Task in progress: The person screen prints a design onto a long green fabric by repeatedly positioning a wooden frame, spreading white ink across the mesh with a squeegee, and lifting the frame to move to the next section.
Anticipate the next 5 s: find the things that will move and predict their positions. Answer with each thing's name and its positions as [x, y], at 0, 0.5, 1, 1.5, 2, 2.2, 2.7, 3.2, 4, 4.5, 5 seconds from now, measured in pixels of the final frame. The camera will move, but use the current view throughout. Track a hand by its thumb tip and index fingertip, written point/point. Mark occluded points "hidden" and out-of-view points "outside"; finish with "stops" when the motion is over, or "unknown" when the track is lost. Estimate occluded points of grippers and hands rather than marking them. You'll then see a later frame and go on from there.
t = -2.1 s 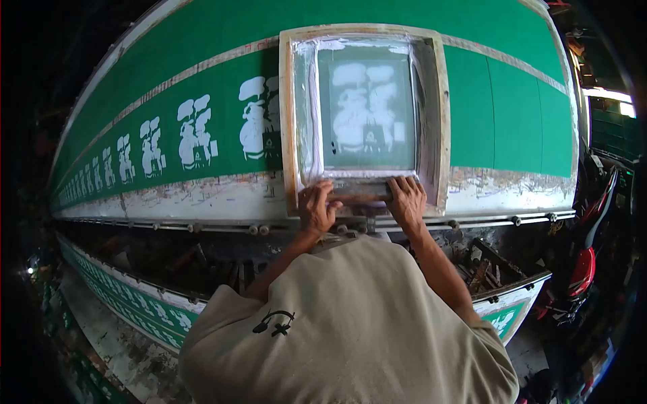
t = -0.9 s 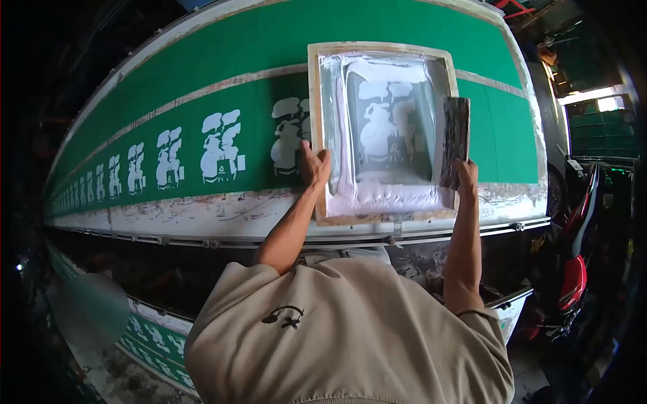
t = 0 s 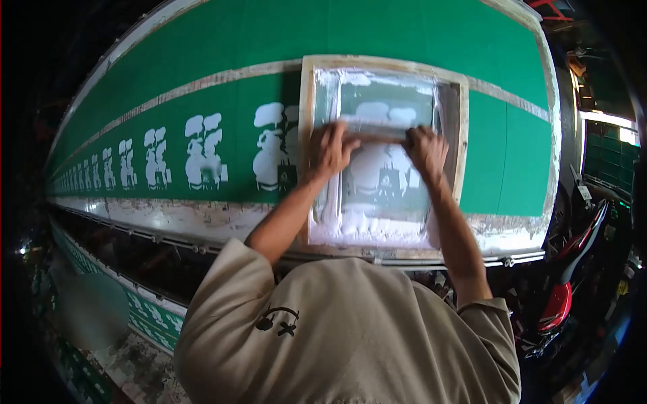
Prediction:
wooden screen printing frame: [382, 157] [385, 168] [384, 154] [465, 156] [462, 164] [462, 164] [462, 164] [464, 164] [521, 172] [517, 175] [517, 175]
wooden-handled squeegee: [376, 133] [371, 238] [387, 113] [518, 184] [481, 184] [486, 100] [468, 240] [476, 160] [558, 204] [543, 156] [522, 241]
left hand: [356, 141]/[347, 125] [315, 184]/[294, 180] [311, 181]/[295, 172] [413, 175]/[400, 165] [457, 181]/[445, 167] [477, 100]/[463, 92] [458, 247]/[450, 233] [415, 197]/[404, 188] [498, 192]/[492, 183] [540, 159]/[533, 151] [518, 249]/[510, 237]
right hand: [403, 140]/[412, 139] [400, 241]/[401, 236] [417, 125]/[418, 119] [516, 203]/[516, 193] [501, 199]/[504, 192] [504, 109]/[502, 106] [482, 238]/[486, 234] [497, 164]/[499, 156] [554, 221]/[554, 213] [550, 159]/[548, 157] [528, 241]/[533, 237]

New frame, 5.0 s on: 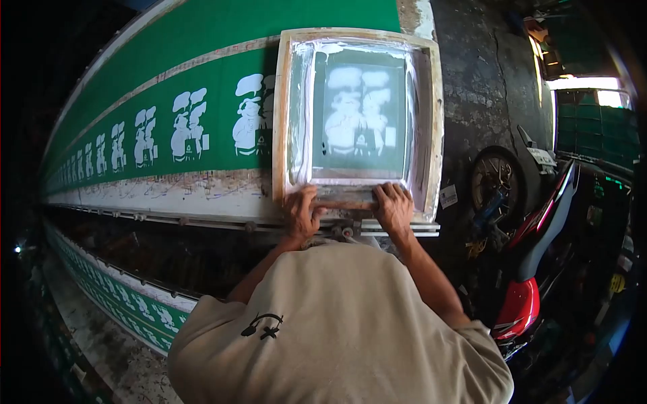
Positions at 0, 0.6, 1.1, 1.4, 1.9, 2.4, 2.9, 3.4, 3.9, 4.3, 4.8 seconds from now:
wooden screen printing frame: [359, 121] [361, 124] [360, 125] [364, 125] [363, 125] [361, 125] [390, 113] [476, 131] [482, 57] outside outside
wooden-handled squeegee: [347, 199] [364, 132] [379, 91] [385, 178] [349, 155] [358, 91] [467, 145] [538, 169] [538, 86] [522, 8] outside
left hand: [326, 207]/[316, 192] [284, 158]/[269, 149] [284, 163]/[273, 151] [285, 155]/[274, 150] [279, 144]/[271, 153] [287, 147]/[265, 144] [324, 133]/[308, 125] [455, 145]/[421, 139] [456, 61]/[456, 63] outside outside
right hand: [371, 202]/[379, 195] [395, 138]/[390, 124] [407, 102]/[404, 92] [404, 196]/[407, 186] [372, 184]/[373, 175] [385, 101]/[384, 93] [463, 170]/[462, 163] [538, 187]/[535, 182] [544, 105]/[541, 100] [528, 22]/[524, 18] outside

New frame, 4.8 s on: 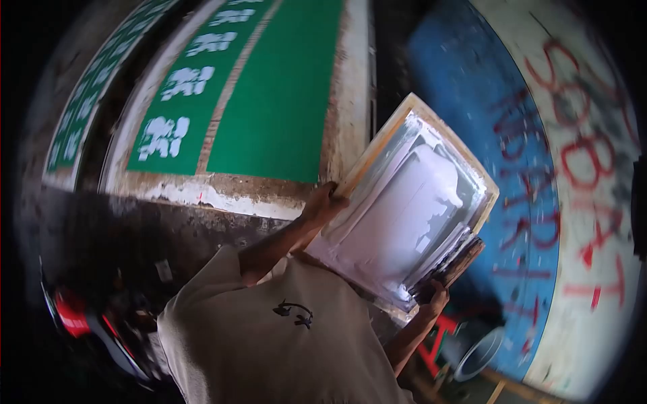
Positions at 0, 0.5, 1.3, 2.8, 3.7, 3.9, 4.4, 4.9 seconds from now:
wooden screen printing frame: [406, 207] [350, 131] [277, 135] [281, 140] [281, 84] [290, 77] [291, 83] [291, 83]
wooden-handled squeegee: [450, 269] [420, 121] [316, 89] [343, 141] [306, 43] [320, 43] [261, 63] [346, 80]
left hand: [346, 202]/[337, 193] [311, 181]/[301, 184] [297, 185]/[288, 197] [295, 191]/[289, 202] [291, 117]/[284, 127] [305, 108]/[298, 116] [266, 67]/[251, 74] [346, 86]/[335, 92]
right hand: [433, 285]/[436, 277] [422, 141]/[420, 133] [335, 94]/[334, 90] [347, 118]/[339, 121] [318, 48]/[312, 46] [333, 46]/[325, 42] [274, 51]/[267, 53] [345, 67]/[339, 66]

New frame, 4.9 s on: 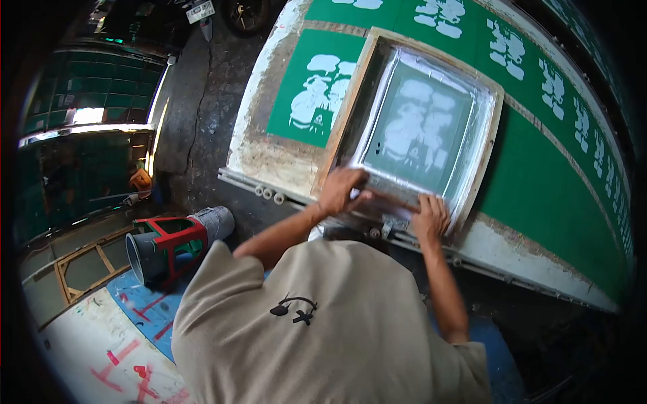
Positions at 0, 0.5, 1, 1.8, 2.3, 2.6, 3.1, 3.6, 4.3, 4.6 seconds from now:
wooden screen printing frame: [412, 128] [412, 126] [465, 141] [485, 167] [485, 167] [484, 166] [489, 165] [535, 195] stops
wooden-handled squeegee: [386, 196] [425, 133] [520, 194] [514, 134] [475, 235] [474, 239] [520, 168] [562, 237] [546, 185] [523, 257]
left hand: [368, 190]/[363, 173] [346, 134]/[336, 126] [414, 137]/[402, 126] [506, 131]/[496, 119] [462, 233]/[459, 217] [435, 169]/[432, 159] [451, 168]/[441, 158] [512, 206]/[509, 197] [546, 186]/[539, 175] [515, 256]/[514, 244]
right hand: [419, 205]/[420, 196] [448, 150]/[447, 138] [509, 204]/[515, 200] [528, 154]/[527, 145] [492, 236]/[494, 230] [494, 242]/[495, 234] [526, 194]/[530, 187] [557, 249]/[560, 244] [550, 197]/[555, 189] [532, 259]/[535, 253]

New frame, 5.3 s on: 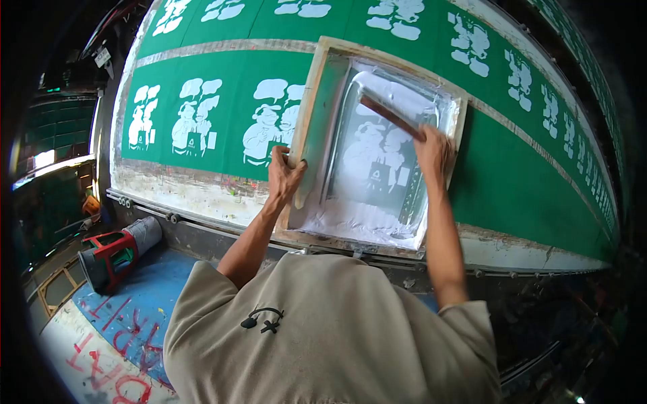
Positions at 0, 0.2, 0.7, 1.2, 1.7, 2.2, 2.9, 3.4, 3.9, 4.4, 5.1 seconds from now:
wooden screen printing frame: [376, 147] [393, 149] [450, 175] [454, 173] [454, 173] [456, 171] [502, 189] [498, 191] [498, 191] [500, 193] [531, 200]
wooden-handled squeegee: [394, 116] [450, 187] [493, 216] [477, 128] [445, 232] [473, 141] [530, 226] [530, 164] [494, 254] [506, 206] [554, 228]
left hand: [302, 163]/[288, 155] [327, 162]/[313, 154] [401, 188]/[392, 178] [466, 133]/[458, 121] [417, 213]/[410, 206] [406, 190]/[395, 181] [478, 208]/[475, 201] [525, 171]/[522, 156] [486, 256]/[485, 245] [477, 209]/[471, 204] [523, 214]/[518, 210]
right hand: [421, 142]/[422, 133] [445, 204]/[452, 194] [488, 230]/[494, 222] [487, 146]/[487, 138] [464, 241]/[464, 233] [492, 161]/[491, 150] [526, 238]/[530, 231] [536, 177]/[537, 171] [504, 251]/[507, 246] [521, 213]/[521, 206] [551, 238]/[554, 232]

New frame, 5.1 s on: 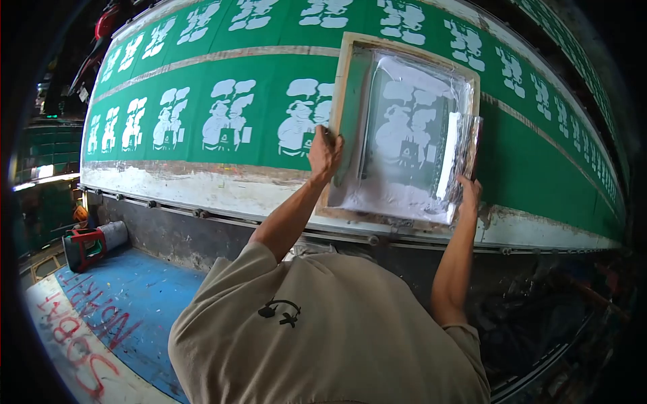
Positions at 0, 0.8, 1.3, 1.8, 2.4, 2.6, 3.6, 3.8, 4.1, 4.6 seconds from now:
wooden screen printing frame: [402, 130] [397, 138] [397, 138] [398, 135] [471, 151] [468, 159] [487, 162] [478, 160] [477, 158] [510, 162]
wooden-handled squeegee: [463, 162] [401, 94] [393, 201] [408, 97] [513, 180] [508, 191] [470, 209] [471, 224] [480, 131] [542, 184]
left hand: [337, 135]/[325, 132] [387, 93]/[378, 86] [349, 167]/[342, 161] [336, 151]/[324, 140] [434, 157]/[424, 147] [428, 168]/[423, 157] [455, 198]/[448, 190] [425, 166]/[420, 165] [435, 168]/[424, 160] [487, 173]/[481, 165]
right hand: [455, 176]/[470, 171] [423, 110]/[425, 102] [418, 211]/[419, 200] [432, 113]/[432, 104] [511, 192]/[514, 185] [505, 207]/[506, 200] [491, 216]/[491, 206] [489, 226]/[489, 218] [497, 144]/[496, 137] [539, 198]/[541, 190]

